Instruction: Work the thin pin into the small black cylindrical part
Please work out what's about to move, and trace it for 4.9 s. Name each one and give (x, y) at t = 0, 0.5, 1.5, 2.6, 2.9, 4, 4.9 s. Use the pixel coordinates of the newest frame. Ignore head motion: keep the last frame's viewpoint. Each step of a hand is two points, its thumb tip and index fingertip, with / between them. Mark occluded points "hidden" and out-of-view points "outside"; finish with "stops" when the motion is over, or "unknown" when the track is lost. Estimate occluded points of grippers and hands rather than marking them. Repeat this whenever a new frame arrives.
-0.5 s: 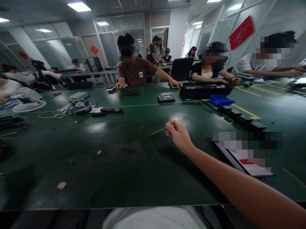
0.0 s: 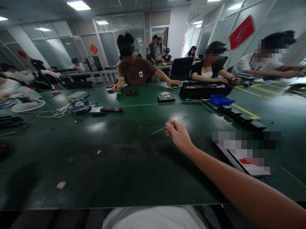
right hand: (166, 123)/(166, 127) (166, 124)/(165, 127) (166, 127)/(163, 126) (162, 133)/(160, 134) (163, 135)/(159, 132) (162, 130)/(162, 129) (164, 126)/(164, 127)

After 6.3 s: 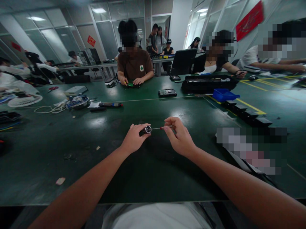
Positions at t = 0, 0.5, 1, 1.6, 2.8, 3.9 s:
thin metal pin tool with red handle: (161, 128) (163, 125) (161, 125) (160, 128) (162, 131) (165, 120)
small black cylindrical part: (146, 130) (146, 130) (146, 130) (146, 131) (147, 132) (142, 125)
left hand: (149, 133)/(151, 125) (147, 133)/(150, 125) (149, 134)/(151, 125) (148, 134)/(151, 126) (149, 135)/(152, 127) (145, 127)/(145, 120)
right hand: (165, 127)/(164, 121) (171, 116)/(170, 120) (167, 120)/(166, 121) (164, 126)/(161, 126) (164, 127)/(160, 124) (172, 117)/(170, 117)

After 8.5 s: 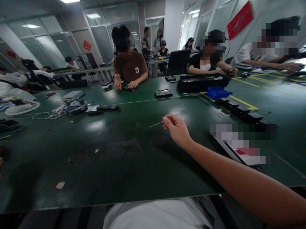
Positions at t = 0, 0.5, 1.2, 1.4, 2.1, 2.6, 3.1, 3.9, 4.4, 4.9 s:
small black cylindrical part: hidden (59, 133) (144, 129) (146, 132) stops
right hand: (163, 118)/(162, 121) (164, 118)/(163, 121) (168, 116)/(167, 120) (167, 118)/(165, 119) (163, 121)/(162, 123) (160, 122)/(166, 127) (161, 122)/(165, 127) (163, 125)/(160, 121) (161, 124)/(159, 126) (167, 115)/(165, 120)

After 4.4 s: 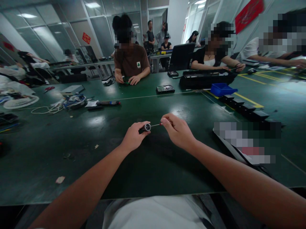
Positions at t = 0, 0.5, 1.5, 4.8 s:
right hand: (163, 120)/(161, 123) (169, 111)/(167, 116) (166, 116)/(165, 119) (164, 117)/(162, 120)

